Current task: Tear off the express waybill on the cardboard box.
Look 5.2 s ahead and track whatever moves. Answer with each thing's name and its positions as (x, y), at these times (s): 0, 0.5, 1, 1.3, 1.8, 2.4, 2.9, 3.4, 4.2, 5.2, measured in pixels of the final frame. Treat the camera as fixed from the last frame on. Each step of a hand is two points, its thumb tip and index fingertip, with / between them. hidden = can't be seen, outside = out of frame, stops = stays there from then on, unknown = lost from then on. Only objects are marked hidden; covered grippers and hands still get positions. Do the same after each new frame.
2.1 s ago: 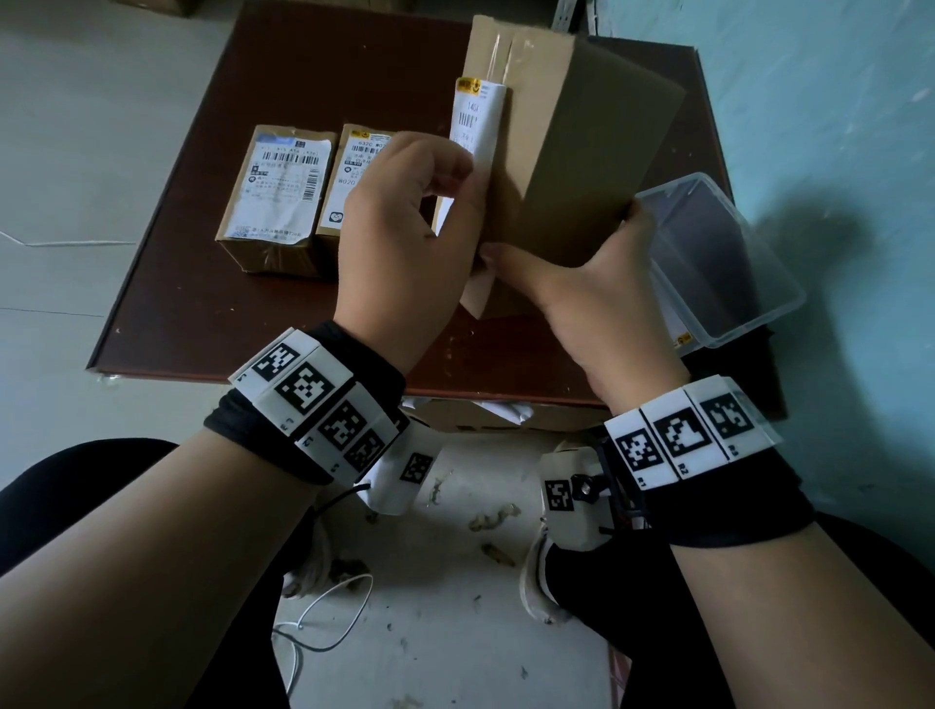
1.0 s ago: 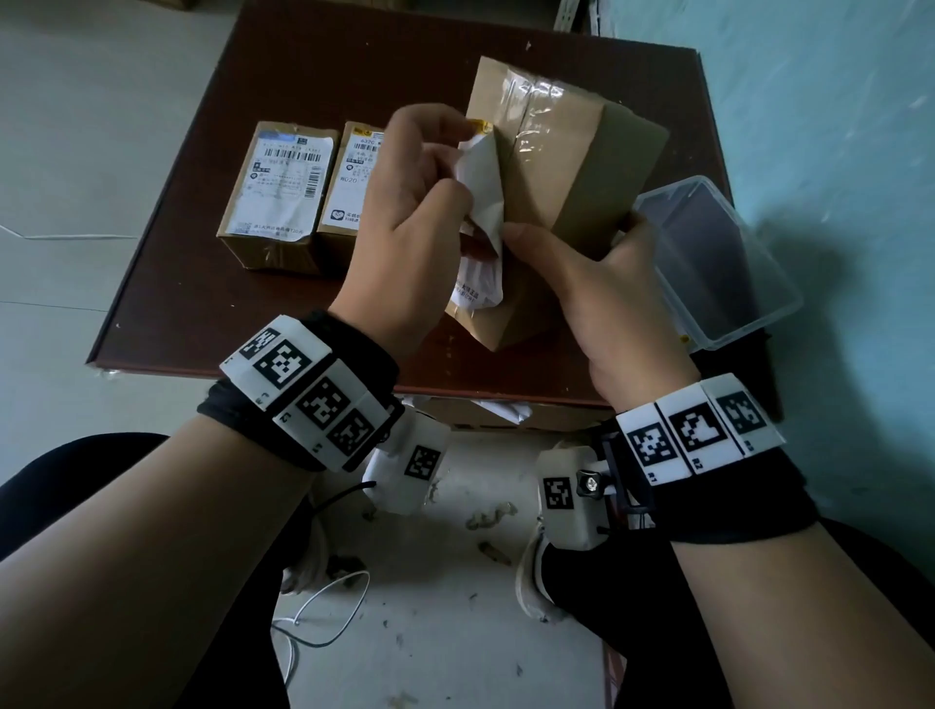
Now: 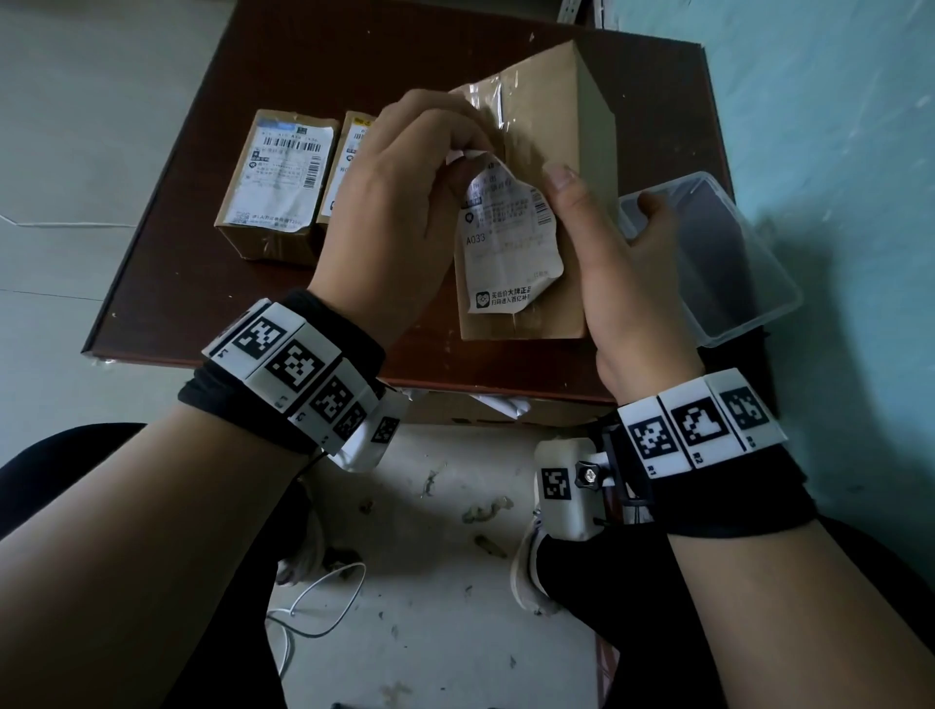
large brown cardboard box: (538, 190) (541, 190) (540, 188) (531, 195) (528, 217) (526, 224) (524, 228) (544, 217) (550, 213) (545, 201)
white express waybill: (507, 237) (522, 237) (527, 231) (524, 231) (524, 236) (521, 243) (509, 216) (530, 223) (553, 193) (520, 178)
left hand: (458, 151)/(465, 154) (476, 161)/(479, 160) (481, 165)/(489, 131) (469, 160)/(485, 155) (479, 162)/(493, 164) (487, 158)/(498, 165) (485, 225)/(473, 93) (487, 207)/(434, 247) (515, 226)/(505, 227) (526, 207)/(496, 213)
right hand: (556, 175)/(637, 192) (572, 168)/(624, 197) (571, 148)/(595, 199) (565, 144)/(550, 206) (566, 182)/(508, 218) (551, 172)/(509, 219) (551, 189)/(515, 227) (582, 158)/(544, 203) (599, 169)/(538, 204) (556, 163)/(563, 211)

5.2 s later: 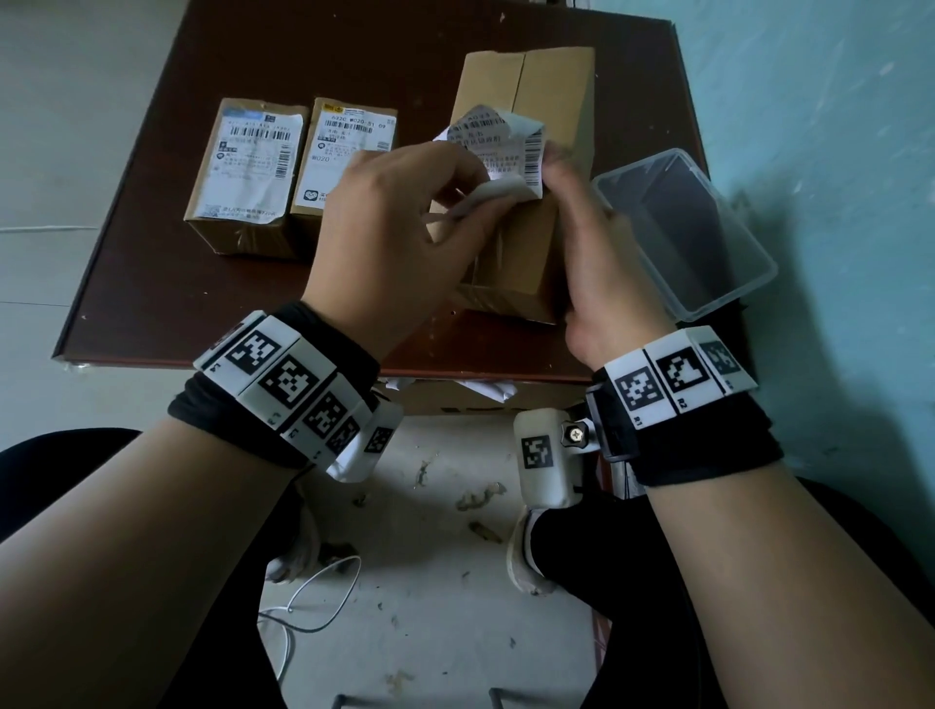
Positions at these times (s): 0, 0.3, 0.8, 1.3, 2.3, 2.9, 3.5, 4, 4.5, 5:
large brown cardboard box: (522, 181) (533, 172) (536, 163) (529, 160) (506, 186) (516, 190) (502, 193) (511, 195) (500, 195) (508, 150)
white express waybill: (494, 156) (489, 152) (476, 134) (466, 136) (457, 150) (497, 144) (484, 141) (496, 138) (477, 149) (480, 126)
left hand: (502, 186)/(472, 193) (475, 174)/(455, 182) (469, 155)/(458, 175) (501, 171)/(471, 168) (486, 174)/(479, 159) (502, 214)/(476, 190) (459, 177)/(451, 185) (492, 197)/(465, 169) (441, 155)/(425, 175) (444, 154)/(403, 240)
right hand: (530, 140)/(541, 192) (538, 137)/(562, 190) (509, 149)/(546, 182) (502, 161)/(560, 183) (513, 163)/(537, 174) (557, 159)/(532, 184) (542, 154)/(515, 204) (550, 145)/(544, 190) (534, 160)/(530, 205) (526, 155)/(577, 181)

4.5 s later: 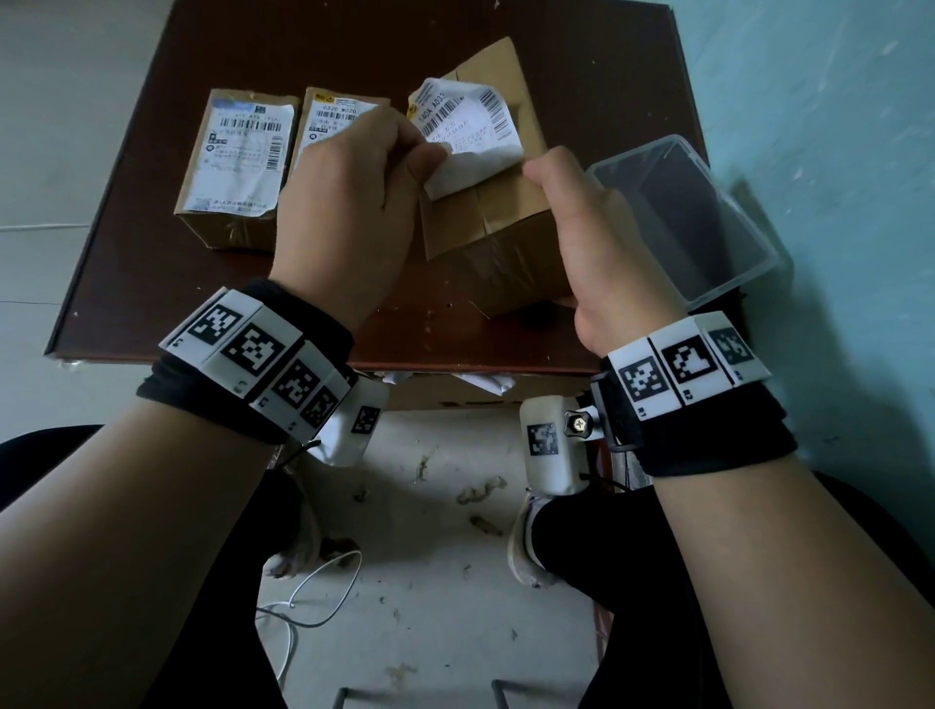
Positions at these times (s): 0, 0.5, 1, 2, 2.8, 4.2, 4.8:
large brown cardboard box: (494, 183) (501, 136) (512, 134) (504, 135) (486, 135) (500, 132) (483, 133)
white express waybill: (469, 136) (472, 112) (463, 138) (457, 130) (442, 143) (450, 140) (425, 149)
left hand: (432, 142)/(417, 164) (435, 141)/(395, 230) (421, 157)/(434, 197) (433, 170)/(401, 174) (429, 132)/(417, 174) (440, 164)/(427, 181) (430, 154)/(413, 167)
right hand: (526, 146)/(525, 194) (518, 141)/(572, 168) (502, 157)/(587, 157) (506, 150)/(561, 154) (493, 165)/(552, 157) (510, 158)/(570, 151) (491, 163)/(554, 151)

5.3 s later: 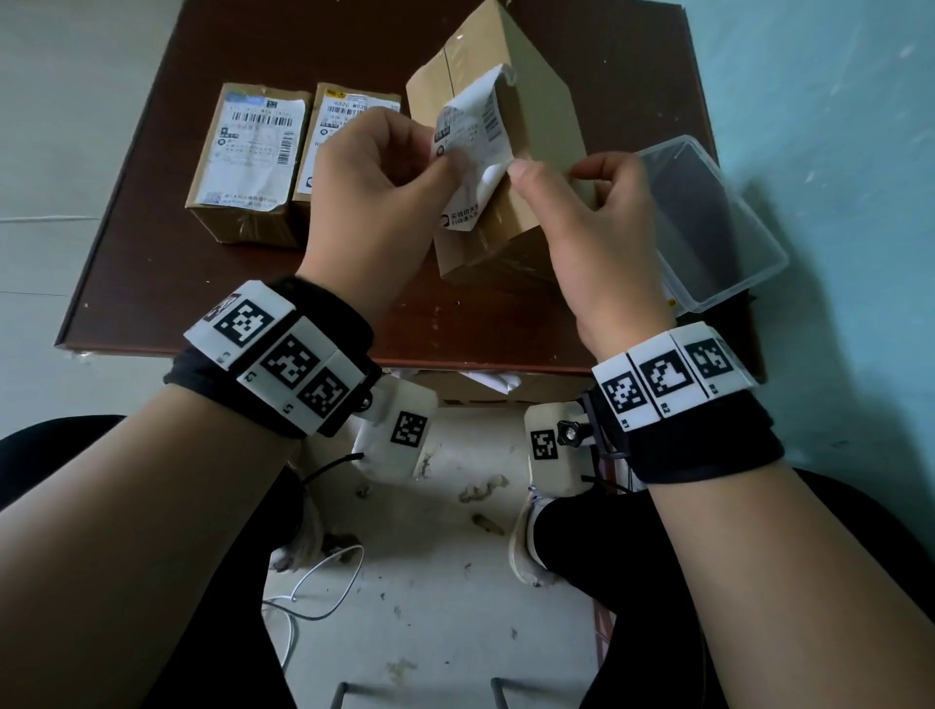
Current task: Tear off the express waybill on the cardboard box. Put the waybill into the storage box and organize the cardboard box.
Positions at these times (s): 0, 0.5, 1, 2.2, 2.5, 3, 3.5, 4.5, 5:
large brown cardboard box: (500, 146) (487, 167) (498, 182) (494, 177) (494, 179) (491, 195) (496, 172) stops
white express waybill: (472, 149) (460, 154) (456, 133) (443, 137) (443, 129) (479, 122) (467, 135) (545, 100) (682, 99)
left hand: (458, 155)/(438, 164) (442, 150)/(406, 160) (440, 142)/(403, 111) (452, 167)/(438, 185) (490, 125)/(453, 191) (480, 115)/(475, 123) (512, 174)/(458, 101) (564, 143)/(525, 112) (552, 118)/(559, 107)
right hand: (518, 156)/(569, 165) (511, 159)/(553, 180) (521, 159)/(553, 189) (515, 162)/(552, 178) (510, 158)/(546, 181) (526, 157)/(512, 191) (570, 111)/(550, 149) (585, 126)/(589, 120) (692, 135)/(757, 104)

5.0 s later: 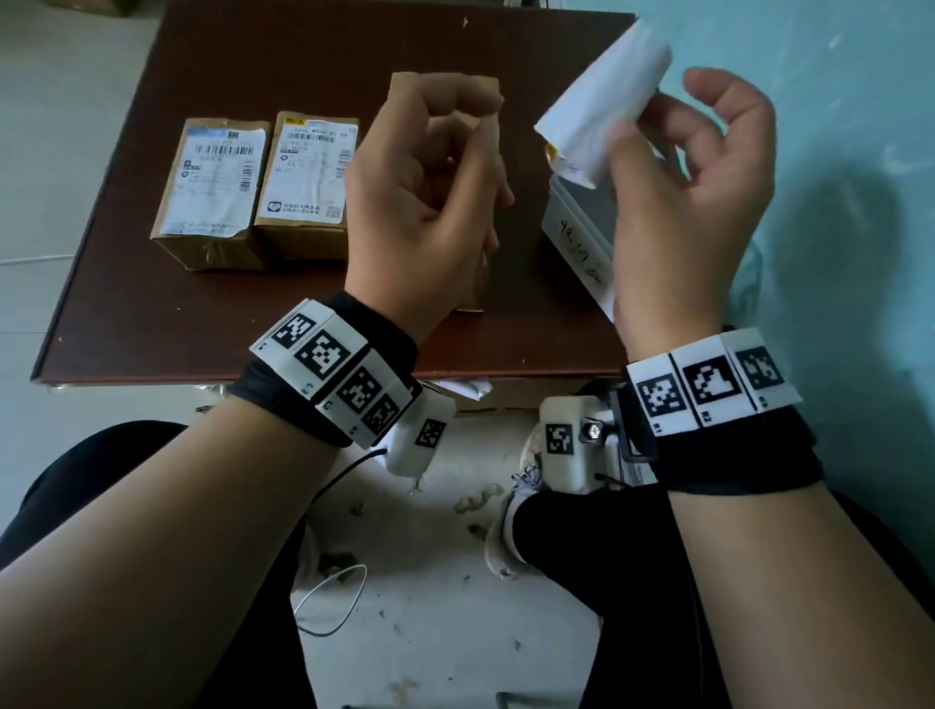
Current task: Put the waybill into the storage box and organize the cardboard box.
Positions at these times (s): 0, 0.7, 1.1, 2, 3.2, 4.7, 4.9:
large brown cardboard box: (446, 183) (446, 183) (446, 183) (446, 183) (425, 153) (374, 135) (426, 156)
white express waybill: (602, 102) (670, 164) (620, 215) (612, 232) stops
left hand: (473, 130)/(478, 119) (618, 221)/(646, 211) (606, 233)/(620, 197) (614, 233)/(630, 222) (414, 165)/(402, 215) (350, 138)/(358, 121) (402, 175)/(352, 100)
right hand: (617, 136)/(675, 102) (659, 189)/(669, 152) (620, 215)/(625, 197) (631, 230)/(611, 232) (434, 144)/(472, 165) (379, 142)/(419, 103) (443, 80)/(436, 90)

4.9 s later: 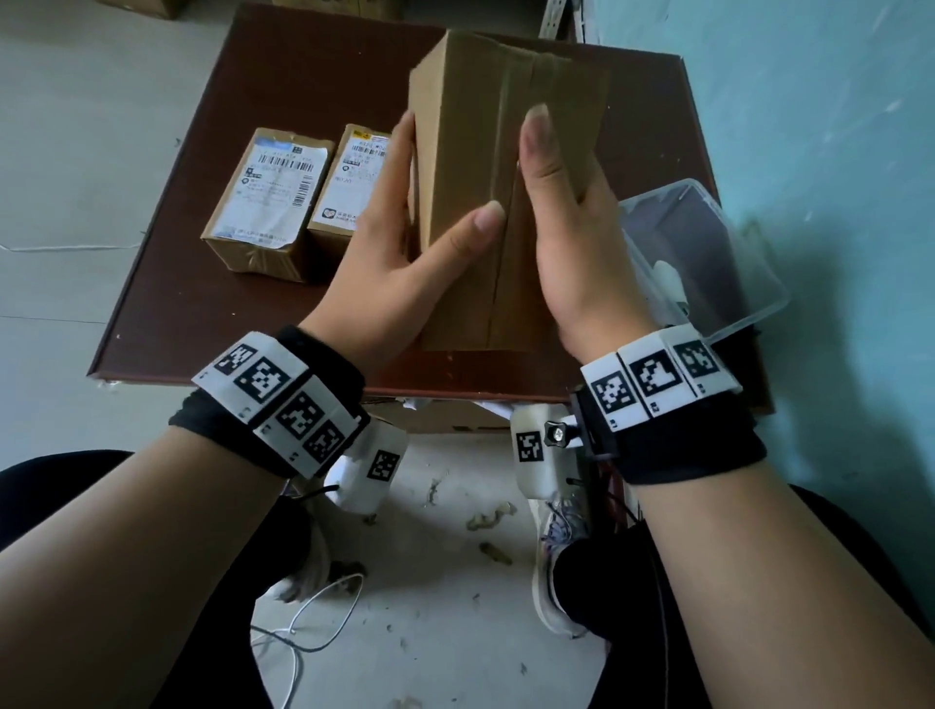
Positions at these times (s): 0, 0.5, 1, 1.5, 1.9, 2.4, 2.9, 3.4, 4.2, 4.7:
large brown cardboard box: (500, 190) (485, 168) (422, 190) (481, 171) (440, 202) (440, 205) (463, 202) (455, 199) (470, 191) (491, 207)
left hand: (486, 210)/(433, 133) (462, 191)/(408, 133) (376, 97)/(433, 138) (490, 210)/(468, 168) (416, 128)/(484, 160) (438, 117)/(459, 152) (497, 212)/(454, 171) (417, 145)/(484, 168) (464, 135)/(481, 150) (479, 187)/(482, 181)
right hand: (533, 124)/(516, 129) (488, 133)/(465, 155) (411, 257)/(491, 146) (480, 172)/(512, 132) (437, 282)/(495, 124) (431, 275)/(504, 107) (437, 286)/(520, 166) (460, 248)/(526, 117) (468, 232)/(557, 122) (495, 215)/(512, 176)

